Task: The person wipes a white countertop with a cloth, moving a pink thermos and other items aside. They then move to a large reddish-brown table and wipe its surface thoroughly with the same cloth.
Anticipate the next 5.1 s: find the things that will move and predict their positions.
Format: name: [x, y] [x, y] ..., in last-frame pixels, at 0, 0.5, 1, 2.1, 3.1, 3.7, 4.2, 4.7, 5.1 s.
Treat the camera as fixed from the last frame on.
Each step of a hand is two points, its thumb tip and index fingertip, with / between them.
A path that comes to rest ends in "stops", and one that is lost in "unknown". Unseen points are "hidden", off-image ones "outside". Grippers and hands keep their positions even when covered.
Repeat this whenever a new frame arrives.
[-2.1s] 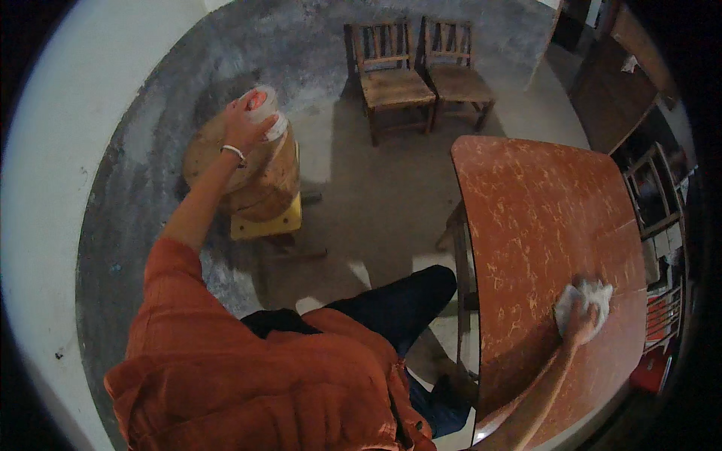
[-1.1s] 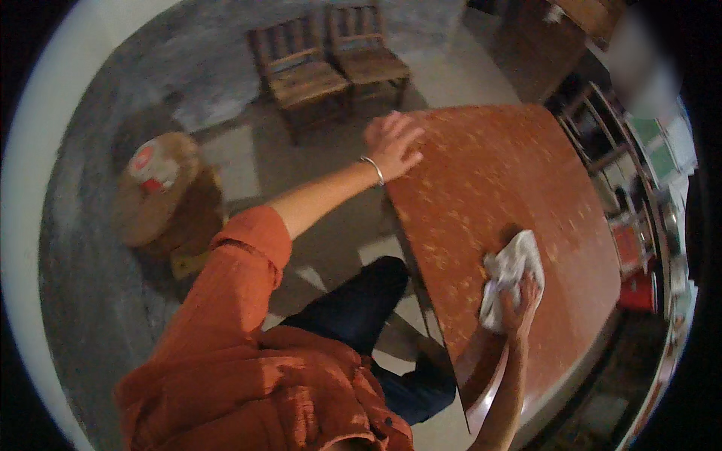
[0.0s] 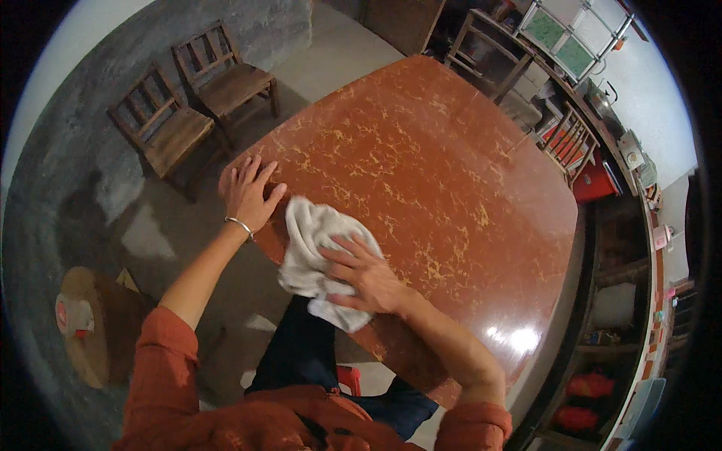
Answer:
white cloth: [326, 259] [359, 174] [397, 132] [440, 355] [272, 201] [271, 208] [340, 154] [285, 145] [426, 221]
left hand: [278, 187]/[270, 163] [277, 183]/[270, 165] [276, 181]/[271, 163] [268, 237]/[266, 209] [301, 211]/[296, 186] [290, 222]/[289, 193] [364, 167]/[365, 147] [314, 143]/[305, 122] [431, 248]/[447, 230]
right hand: [335, 291]/[334, 267] [350, 197]/[358, 180] [377, 137]/[391, 126] [436, 387]/[438, 367] [521, 339]/[531, 332] stops

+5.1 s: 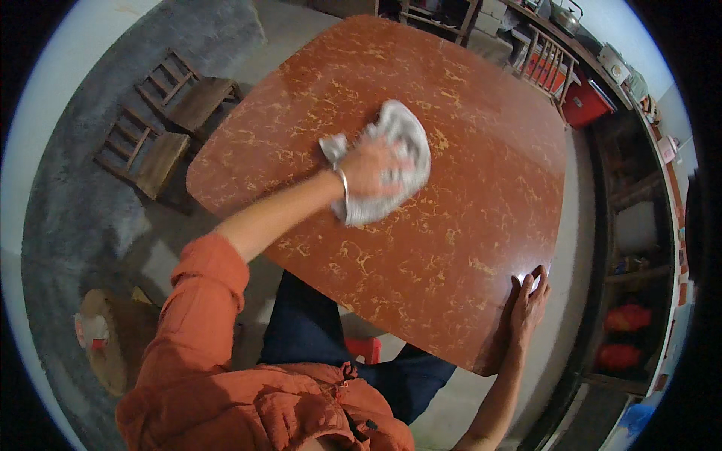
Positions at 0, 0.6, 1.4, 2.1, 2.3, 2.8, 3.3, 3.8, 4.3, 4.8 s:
white cloth: [382, 161] [237, 180] [318, 201] [358, 126] [413, 218] [225, 132] [423, 174] [263, 156] [231, 182] [249, 199]
left hand: [395, 188]/[408, 166] [256, 184]/[257, 161] [336, 224]/[347, 201] [386, 136]/[387, 120] [423, 253]/[445, 237] [246, 119]/[237, 106] [444, 200]/[453, 182] [289, 155]/[289, 134] [247, 193]/[249, 171] [264, 213]/[268, 189]

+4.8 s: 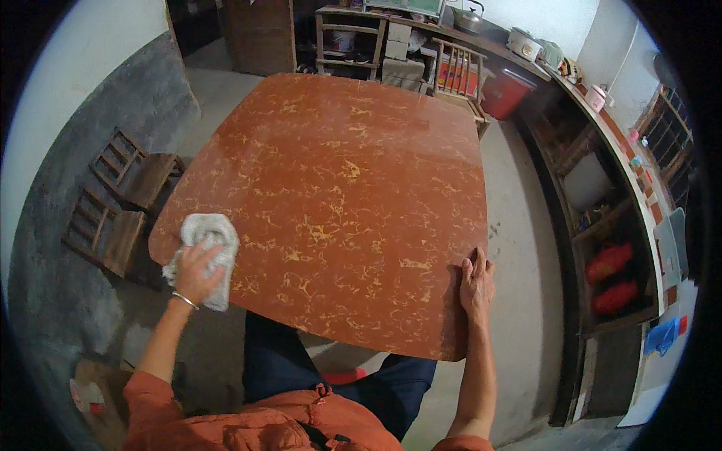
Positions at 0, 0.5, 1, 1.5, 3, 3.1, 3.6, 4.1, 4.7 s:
white cloth: [203, 258] [242, 259] [169, 249] [179, 215] [211, 249] [213, 233] [206, 254] [312, 226] [173, 223]
left hand: [219, 268]/[218, 246] [266, 272]/[269, 248] [187, 239]/[179, 227] [197, 197]/[187, 186] [232, 253]/[233, 230] [237, 227]/[233, 208] [225, 265]/[225, 242] [335, 238]/[339, 218] [190, 208]/[183, 195]

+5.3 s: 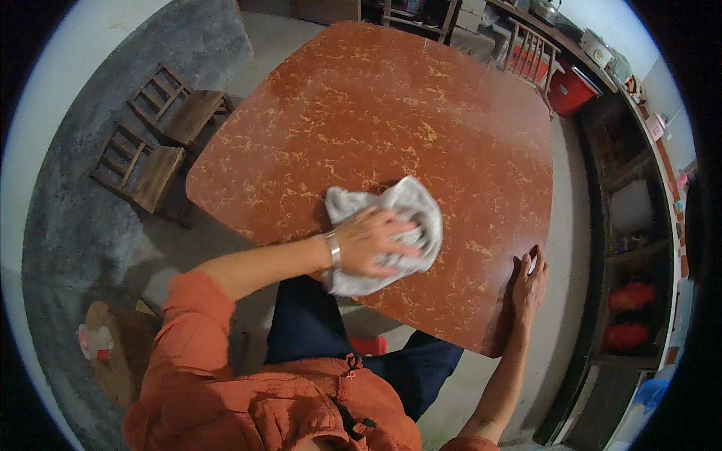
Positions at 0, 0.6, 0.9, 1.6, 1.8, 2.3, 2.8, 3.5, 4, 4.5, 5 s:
white cloth: [384, 236] [323, 181] [246, 190] [431, 219] [357, 253] [295, 163] [242, 171] [296, 215] [379, 133] [431, 250] [413, 294]
left hand: [395, 272]/[417, 256] [350, 192]/[357, 171] [265, 196]/[269, 172] [444, 245]/[460, 228] [364, 293]/[390, 272] [322, 166]/[324, 146] [268, 169]/[268, 150] [303, 243]/[320, 222] [409, 137]/[405, 119] [401, 258]/[422, 229] [339, 178]/[330, 148]
right hand: [528, 256]/[540, 247] [526, 253]/[538, 244] [526, 256]/[538, 246] [526, 254]/[538, 244] [526, 256]/[538, 245] [519, 253]/[532, 242] [518, 256]/[535, 246] [524, 255]/[538, 244] [523, 252]/[533, 242] [511, 250]/[532, 236] [395, 319]/[404, 296]

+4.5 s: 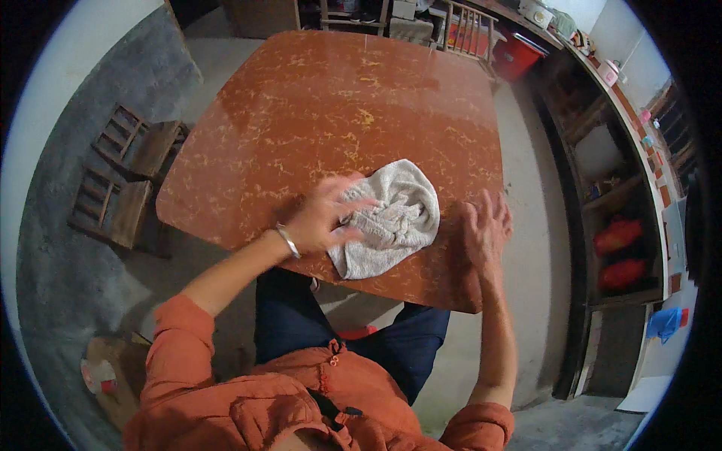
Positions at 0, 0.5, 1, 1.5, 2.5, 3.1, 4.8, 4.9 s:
white cloth: [385, 220] [379, 266] [398, 230] [461, 201] [435, 261] [447, 239] [416, 264] [460, 236]
left hand: [359, 234]/[372, 202] [293, 175]/[281, 150] [292, 176]/[285, 153] unknown
right hand: [468, 208]/[487, 192] [367, 293]/[370, 269] [379, 244]/[386, 222] [444, 200]/[457, 187] [434, 272]/[442, 252] [446, 249]/[451, 223] [413, 286]/[407, 261] [463, 247]/[465, 226]

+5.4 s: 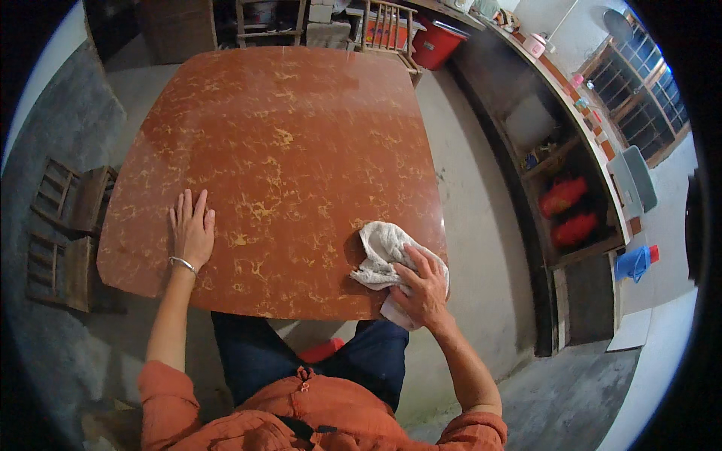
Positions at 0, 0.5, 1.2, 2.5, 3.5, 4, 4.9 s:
white cloth: [398, 267] [314, 219] [310, 195] [390, 259] [289, 173] [379, 221] [356, 170]
right hand: [396, 287]/[395, 264] [310, 235]/[304, 216] [303, 206]/[301, 189] [400, 278]/[394, 252] [281, 185]/[281, 167] [380, 232]/[378, 207] [342, 168]/[353, 156]

